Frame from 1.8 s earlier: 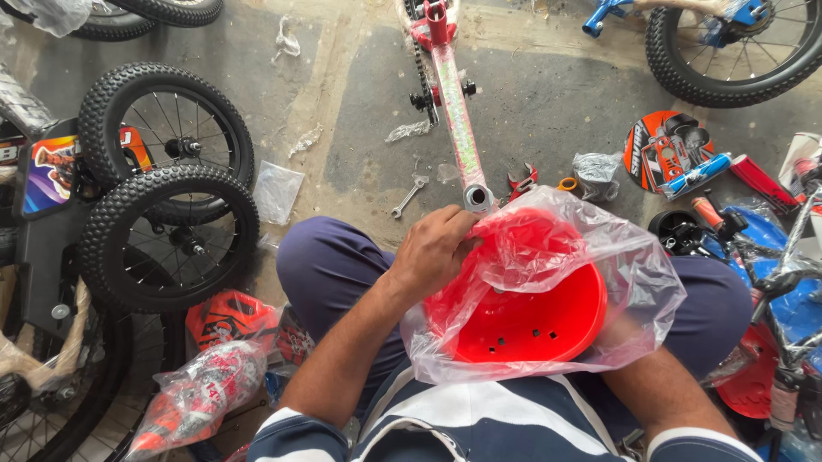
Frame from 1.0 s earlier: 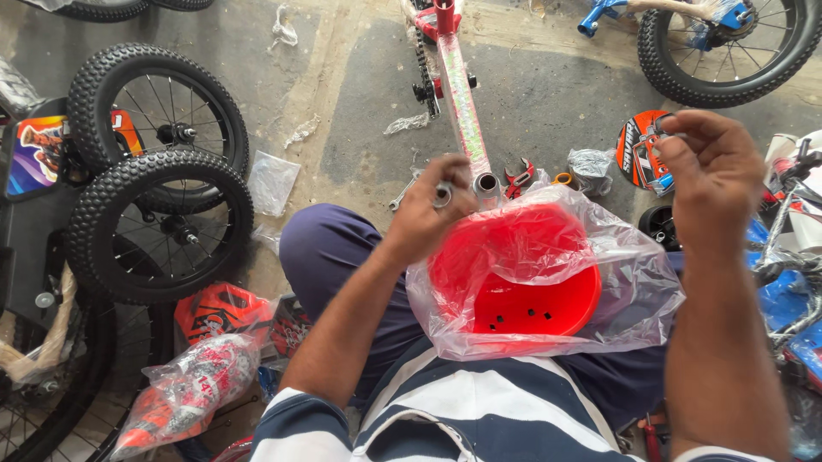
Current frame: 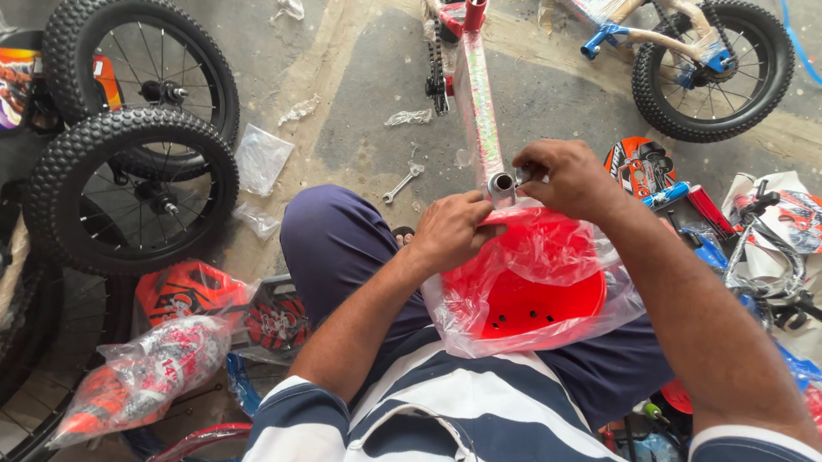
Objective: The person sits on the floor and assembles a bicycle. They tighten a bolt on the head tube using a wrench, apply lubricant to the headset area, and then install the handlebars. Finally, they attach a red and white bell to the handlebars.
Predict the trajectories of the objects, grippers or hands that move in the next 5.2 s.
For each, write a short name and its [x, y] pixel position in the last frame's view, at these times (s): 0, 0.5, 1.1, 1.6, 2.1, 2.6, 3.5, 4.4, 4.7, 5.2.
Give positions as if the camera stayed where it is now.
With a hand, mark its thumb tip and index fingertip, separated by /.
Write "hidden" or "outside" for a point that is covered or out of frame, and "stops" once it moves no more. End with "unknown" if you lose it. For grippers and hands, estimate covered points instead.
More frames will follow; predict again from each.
silver headset lock nut: [521, 173] [500, 190] [496, 187] [495, 186] [496, 183] [496, 186] [497, 184] hidden hidden [496, 175]
red plastic basket in clear bag: [524, 277] [525, 278] [526, 275] [525, 275] [526, 274] [527, 275] [528, 272] [543, 274] stops
left hand: [505, 232]/[489, 217] [506, 228]/[487, 218] [506, 228]/[489, 215] [505, 226]/[489, 214] [507, 227]/[490, 212] [508, 228]/[489, 215] [509, 233]/[492, 220] [504, 212]/[500, 166] [511, 210]/[502, 160] [513, 211]/[497, 154]
right hand: [521, 191]/[515, 167] [501, 194]/[489, 186] [500, 194]/[505, 183] [502, 196]/[502, 186] [504, 197]/[510, 180] [497, 194]/[492, 175] [492, 188]/[523, 181] [498, 180]/[524, 182] [500, 183]/[523, 186] [498, 189]/[527, 186]

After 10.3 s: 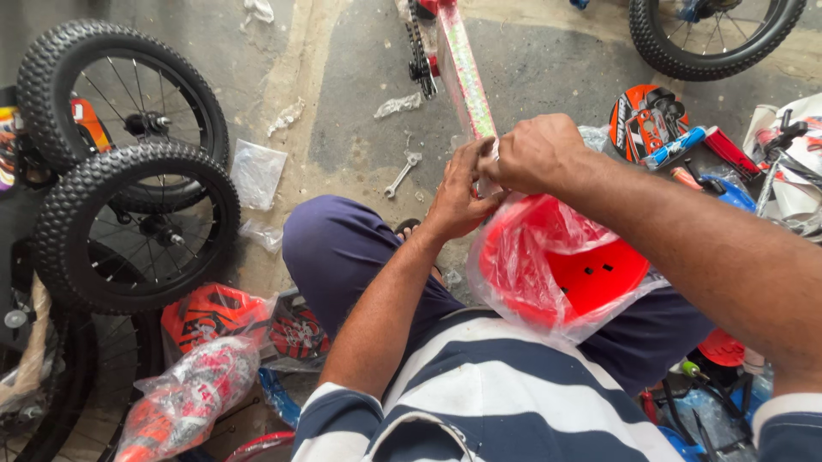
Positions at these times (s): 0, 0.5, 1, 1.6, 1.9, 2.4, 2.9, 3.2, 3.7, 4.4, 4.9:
red plastic basket in clear bag: [563, 259] [565, 260] [566, 260] [563, 262] [562, 261] [563, 262] [561, 262] [557, 265] [561, 269] [507, 253] [499, 259]
left hand: [506, 196]/[491, 137] [509, 202]/[489, 138] [509, 198]/[492, 139] [509, 197]/[490, 139] [508, 196]/[490, 139] [510, 197]/[492, 140] [507, 193]/[491, 138] [507, 192]/[491, 140] [523, 194]/[501, 162] [495, 194]/[501, 161] [500, 198]/[505, 167]
right hand: [493, 176]/[515, 169] [497, 173]/[518, 173] [508, 181]/[514, 173] [499, 181]/[520, 175] [503, 178]/[518, 172] [499, 184]/[518, 173] [501, 182]/[523, 172] [493, 174]/[518, 168] [527, 144]/[568, 141] [647, 310]/[646, 313] [553, 311]/[554, 311]

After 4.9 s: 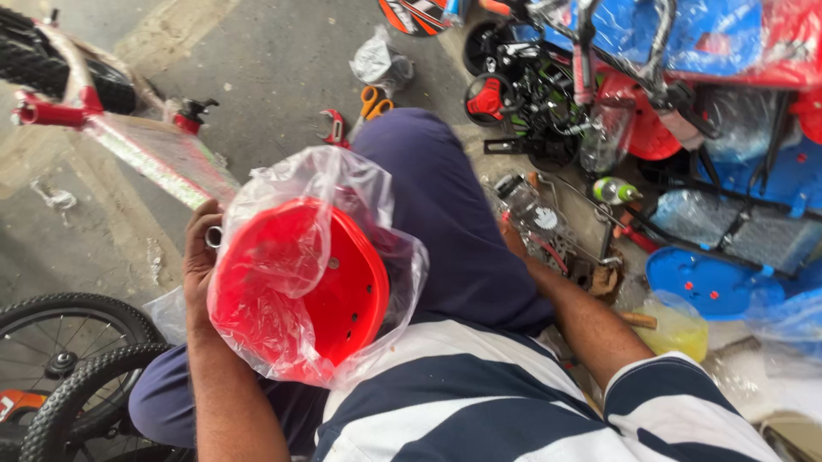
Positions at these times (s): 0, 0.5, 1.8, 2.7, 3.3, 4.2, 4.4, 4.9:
silver headset lock nut: [214, 236] [214, 236] [214, 236] [214, 236] [202, 242] [166, 264] stops
large flat silver wrench: hidden hidden hidden hidden [237, 129] [328, 83] outside [240, 41]
red plastic basket in clear bag: [301, 290] [290, 306] [312, 311] [324, 240] [340, 269] [320, 276] [322, 269] [325, 279]
left hand: [247, 246]/[223, 219] [233, 238]/[229, 207] [240, 255]/[235, 226] [239, 212]/[225, 188] [268, 228]/[241, 194] [244, 234]/[223, 207] [247, 232]/[228, 202] [250, 239]/[232, 207]
right hand: [469, 238]/[474, 235] [442, 217]/[447, 214] [397, 175]/[402, 160] [368, 290]/[372, 250] [239, 173]/[249, 146] [308, 91]/[294, 58] outside [234, 68]/[245, 50]

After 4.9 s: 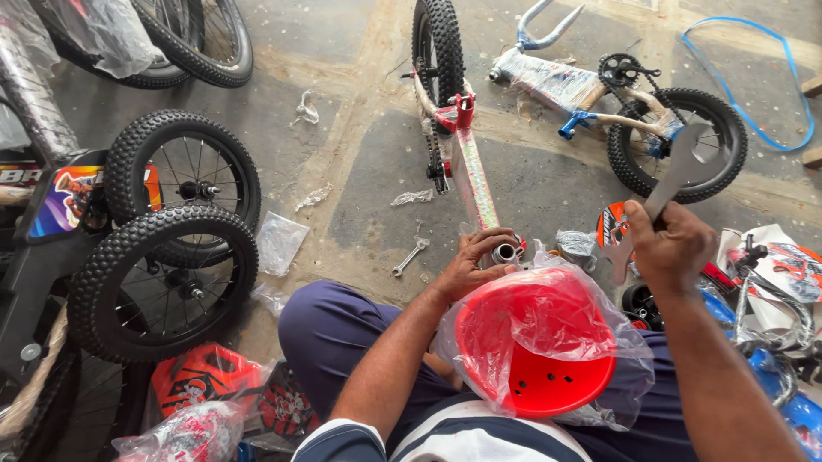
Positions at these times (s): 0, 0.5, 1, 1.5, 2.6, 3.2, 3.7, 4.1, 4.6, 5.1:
large flat silver wrench: [655, 205] [572, 225] [578, 231] [545, 199] [563, 213] [558, 209] [542, 194] [596, 232] [582, 240] [564, 222]
red plastic basket in clear bag: [533, 341] [537, 345] [543, 350] [547, 349] [553, 347] [563, 338] [557, 339] [567, 336] stops
left hand: [511, 274]/[514, 246] [514, 281]/[514, 247] [517, 287]/[514, 246] [517, 288]/[514, 247] [517, 287]/[514, 244] [525, 283]/[514, 242] [520, 284]/[514, 241] [524, 286]/[519, 244] stops
right hand: [634, 209]/[645, 207] [547, 228]/[548, 229] [536, 251]/[551, 241] [521, 236]/[526, 220] [530, 245]/[540, 230] [529, 232]/[536, 214] [522, 236]/[526, 215] [547, 248]/[556, 248] [539, 251]/[551, 249] [528, 246]/[540, 236]

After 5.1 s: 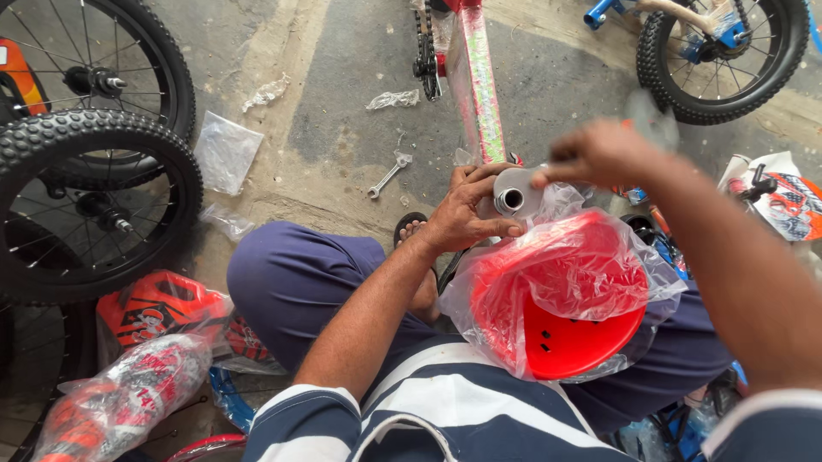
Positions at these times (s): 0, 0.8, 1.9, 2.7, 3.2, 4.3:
large flat silver wrench: [584, 160] [601, 187] [553, 115] [573, 136] [566, 122] [605, 155]
red plastic basket in clear bag: [559, 295] [565, 296] [568, 295] [573, 296] [573, 295] [581, 284]
right hand: [535, 187]/[550, 173] [556, 196]/[573, 188] [534, 174]/[539, 140] [536, 182]/[553, 157] [540, 176]/[550, 143] [563, 179]/[577, 167]

